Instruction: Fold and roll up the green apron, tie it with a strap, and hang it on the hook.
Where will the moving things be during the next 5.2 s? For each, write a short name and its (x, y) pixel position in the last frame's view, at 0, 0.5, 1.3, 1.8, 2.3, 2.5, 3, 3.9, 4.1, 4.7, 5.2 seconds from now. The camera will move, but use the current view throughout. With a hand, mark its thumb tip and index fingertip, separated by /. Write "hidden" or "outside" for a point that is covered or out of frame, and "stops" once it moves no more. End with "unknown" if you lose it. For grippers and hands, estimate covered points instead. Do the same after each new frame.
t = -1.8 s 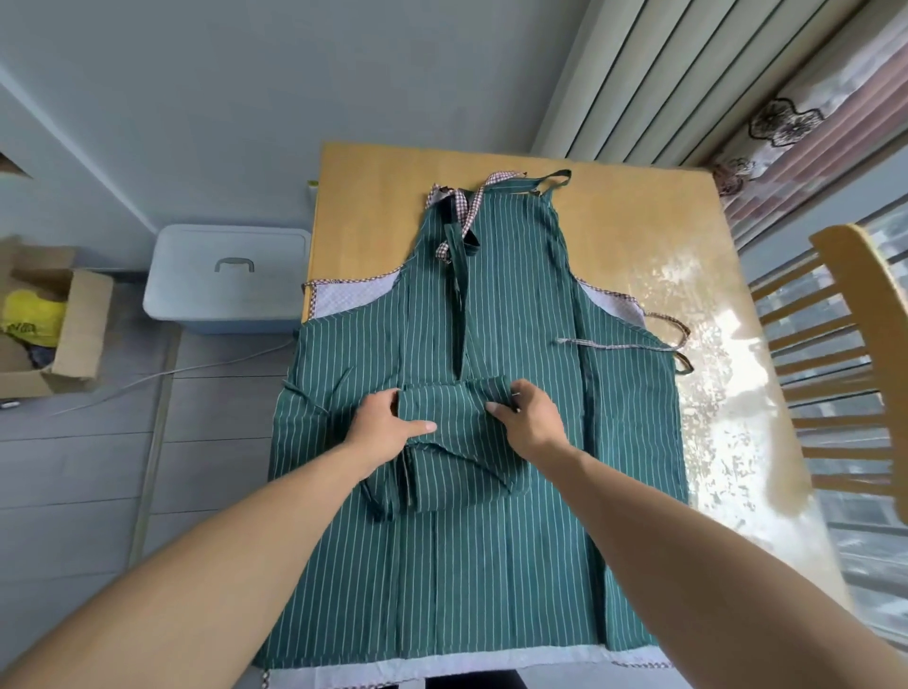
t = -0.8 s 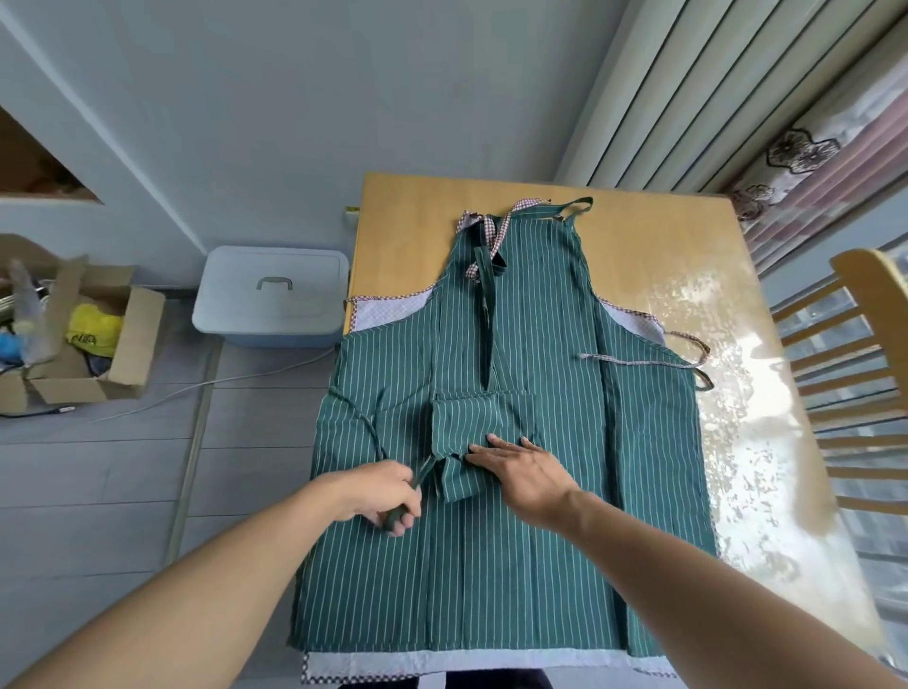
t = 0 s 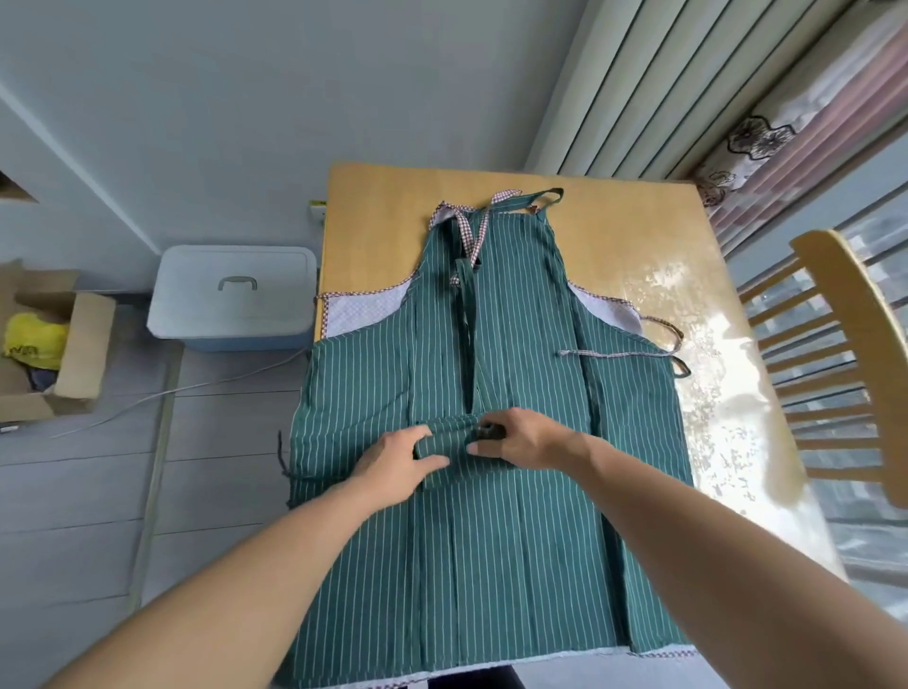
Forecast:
green striped apron (folded bundle): (454, 440) (467, 443) (484, 481) (541, 495) (607, 462) (621, 456) (635, 432) (561, 370) (573, 367) (593, 337) (535, 294)
left hand: (451, 459)/(429, 426) (440, 437)/(417, 413) (492, 493)/(476, 480) (543, 441)/(551, 466) (608, 439)/(602, 459) (626, 434)/(620, 452) (628, 470)/(628, 394) (566, 356)/(555, 343) (579, 392)/(565, 349) (600, 352)/(598, 345) (562, 313)/(533, 304)
right hand: (470, 444)/(485, 448) (490, 419)/(522, 420) (503, 458)/(497, 443) (553, 439)/(557, 443) (601, 500)/(631, 407) (622, 494)/(642, 401) (663, 452)/(648, 417) (576, 368)/(570, 347) (593, 357)/(582, 344) (614, 384)/(596, 373) (635, 383)/(626, 387)

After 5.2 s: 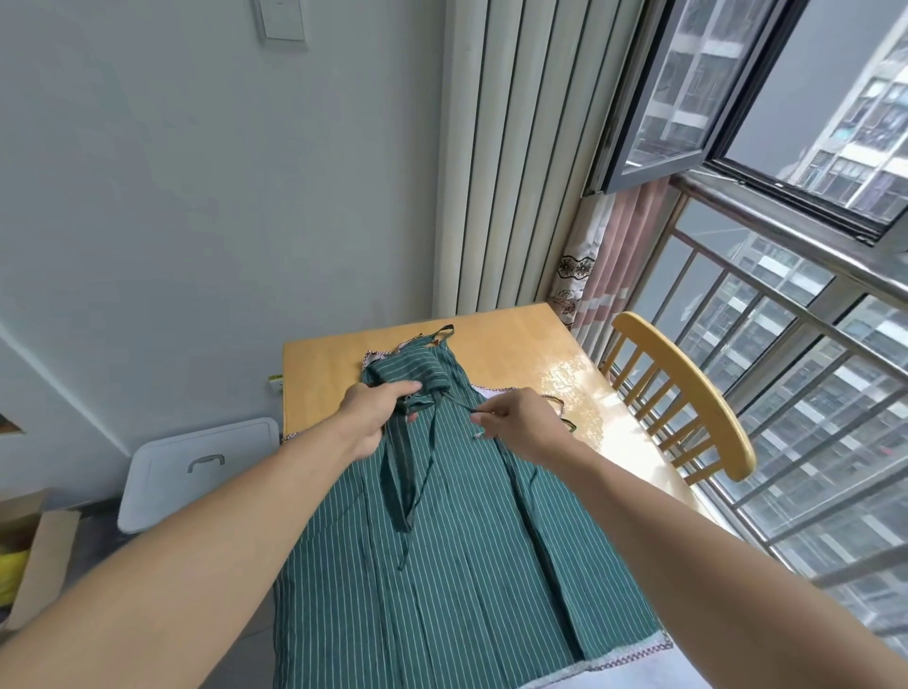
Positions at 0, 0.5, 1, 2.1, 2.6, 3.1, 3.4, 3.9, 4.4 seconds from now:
green striped apron (folded bundle): (409, 381) (458, 414) (464, 387) (456, 429) (444, 368) (453, 461) (438, 523) (446, 569) (453, 580)
left hand: (425, 387)/(414, 388) (446, 434)/(454, 404) (458, 409)/(471, 376) (457, 439)/(456, 423) (446, 397)/(448, 381) (427, 470)/(446, 436) (397, 527)/(432, 496) (442, 538)/(440, 507) (457, 560)/(454, 541)
right hand: (475, 415)/(477, 421) (463, 374)/(478, 376) (473, 404)/(470, 409) (452, 382)/(471, 402) (485, 385)/(474, 404) (480, 458)/(468, 465) (443, 490)/(442, 524) (448, 561)/(462, 551) (445, 570)/(453, 573)

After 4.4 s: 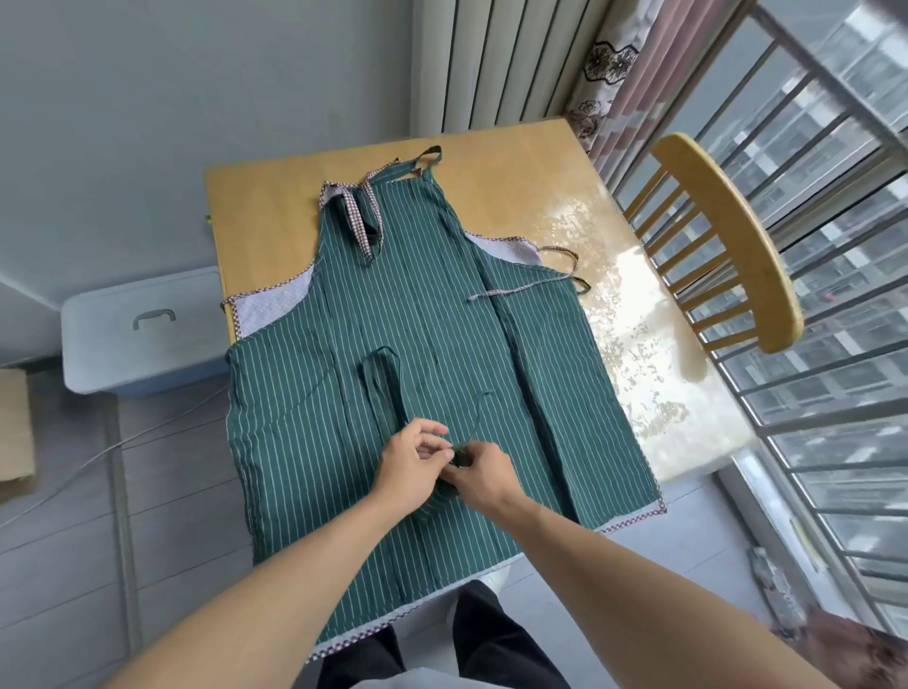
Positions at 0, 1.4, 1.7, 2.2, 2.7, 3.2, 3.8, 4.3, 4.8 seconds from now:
green striped apron (folded bundle): (447, 472) (431, 488) (428, 488) (434, 487) (435, 487) (427, 488) (442, 476) (439, 457) (437, 459)
left hand: (452, 452)/(449, 432) (406, 446)/(419, 457) (406, 456)/(419, 458) (410, 458)/(422, 466) (416, 461)/(426, 461) (380, 491)/(385, 500) (387, 462)/(394, 464) (426, 460)/(421, 438) (439, 441)/(442, 458)
right hand: (438, 460)/(447, 461) (442, 476)/(437, 487) (434, 478)/(429, 486) (439, 455)/(430, 453) (421, 453)/(464, 463) (489, 432)/(516, 455) (505, 422)/(521, 450) (447, 453)/(454, 442) (434, 433)/(412, 419)

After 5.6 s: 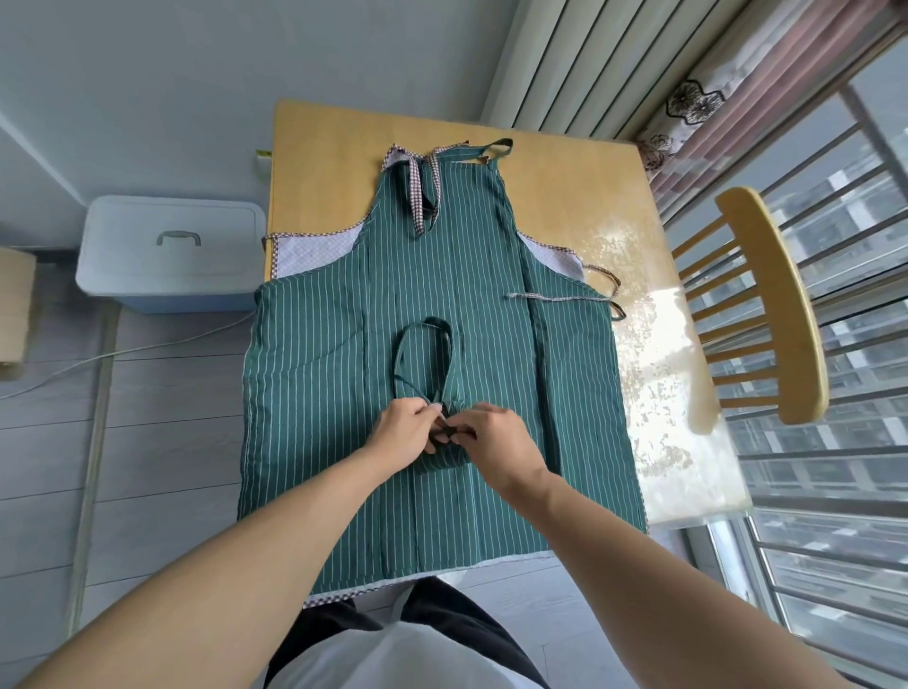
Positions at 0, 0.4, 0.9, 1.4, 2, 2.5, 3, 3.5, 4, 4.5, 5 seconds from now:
green striped apron (folded bundle): (447, 440) (447, 440) (446, 440) (438, 439) (438, 443) (441, 409) (460, 365) (634, 564) outside outside outside
left hand: (436, 403)/(437, 428) (442, 433)/(445, 409) (444, 434)/(438, 430) (412, 435)/(400, 451) (420, 470)/(411, 448) (464, 448)/(455, 420) (472, 415)/(454, 350) (644, 669)/(669, 616) outside outside outside
right hand: (461, 434)/(445, 423) (472, 434)/(452, 428) (449, 426)/(447, 433) (478, 424)/(483, 421) (477, 429)/(485, 415) (463, 389)/(462, 391) (493, 355)/(498, 369) (727, 603)/(728, 615) outside unknown

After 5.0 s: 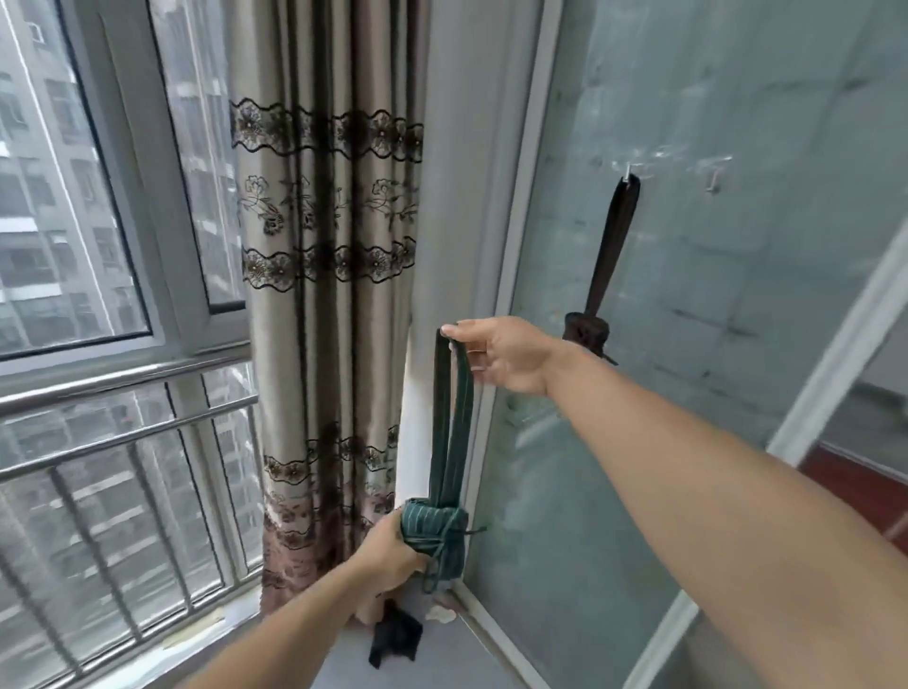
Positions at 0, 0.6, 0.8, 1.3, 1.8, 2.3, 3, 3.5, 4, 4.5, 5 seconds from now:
green striped apron (folded bundle): (434, 537) (655, 374) (664, 363) (663, 334) (658, 330) (666, 348) (685, 343) hidden hidden hidden hidden
left hand: (424, 580)/(428, 533) (620, 300)/(632, 297) (678, 221)/(681, 226) (700, 175)/(701, 185) (704, 190)/(699, 195) (708, 217)/(703, 218) (613, 263)/(605, 258) (232, 377)/(220, 376) unknown
right hand: (442, 336)/(446, 339) (661, 191)/(652, 197) (690, 191)/(686, 190) (742, 158)/(735, 156) (737, 150)/(738, 153) (756, 158)/(727, 162) (629, 202)/(610, 212) (283, 321)/(269, 341) unknown

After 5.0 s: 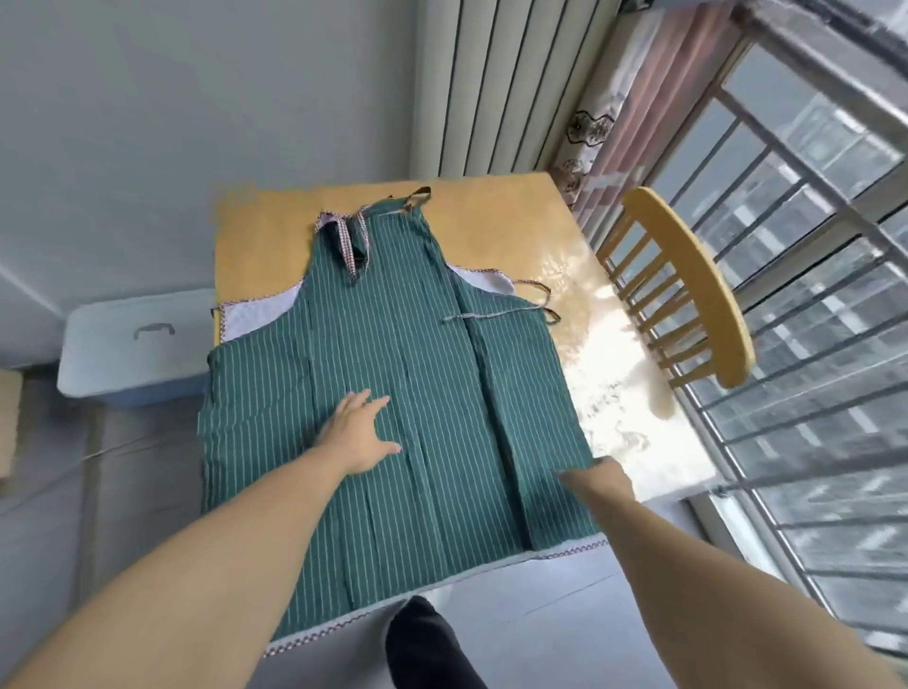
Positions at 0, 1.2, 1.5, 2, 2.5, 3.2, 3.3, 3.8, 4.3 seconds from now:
green striped apron with pocket label: (397, 398) (361, 393) (333, 406) (326, 364) (335, 339) (334, 344) (333, 335) (333, 349) (333, 349)
left hand: (400, 449)/(383, 392) (293, 332)/(314, 375) (262, 408)/(238, 404) (297, 305)/(286, 303) (317, 214)/(320, 239) (290, 114)/(282, 108) (309, 193)/(310, 175) (294, 251)/(307, 257) (329, 282)/(314, 270)
right hand: (557, 479)/(592, 480) (292, 460)/(281, 454) (235, 521)/(248, 513) (365, 255)/(379, 241) (386, 231)/(377, 214) (385, 218)/(380, 221) (374, 193)/(366, 199) (351, 223)/(359, 232) (467, 255)/(477, 250)

